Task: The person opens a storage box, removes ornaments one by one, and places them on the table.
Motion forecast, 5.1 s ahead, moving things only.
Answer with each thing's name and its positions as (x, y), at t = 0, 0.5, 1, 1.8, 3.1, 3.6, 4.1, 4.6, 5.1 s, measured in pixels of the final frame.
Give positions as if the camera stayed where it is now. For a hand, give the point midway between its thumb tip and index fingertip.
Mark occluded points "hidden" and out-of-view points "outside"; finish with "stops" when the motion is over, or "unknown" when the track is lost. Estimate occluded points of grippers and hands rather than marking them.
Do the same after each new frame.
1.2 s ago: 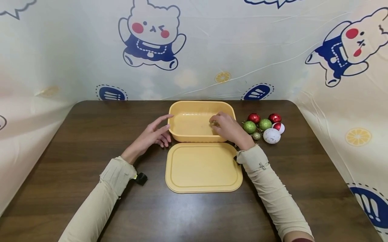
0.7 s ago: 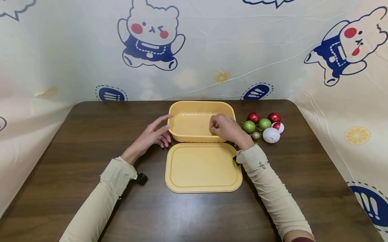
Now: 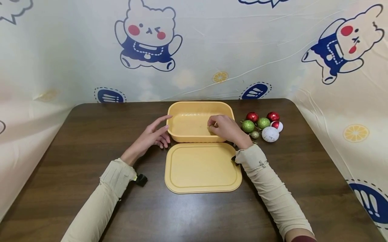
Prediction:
small gold ball ornament: hidden (213, 122) (217, 118) (226, 114) (244, 124) (252, 133) (253, 140) (254, 141) hidden
right hand: (204, 127) (205, 123) (209, 120) (217, 114) (236, 123) (245, 132) (246, 139) (248, 141) unknown

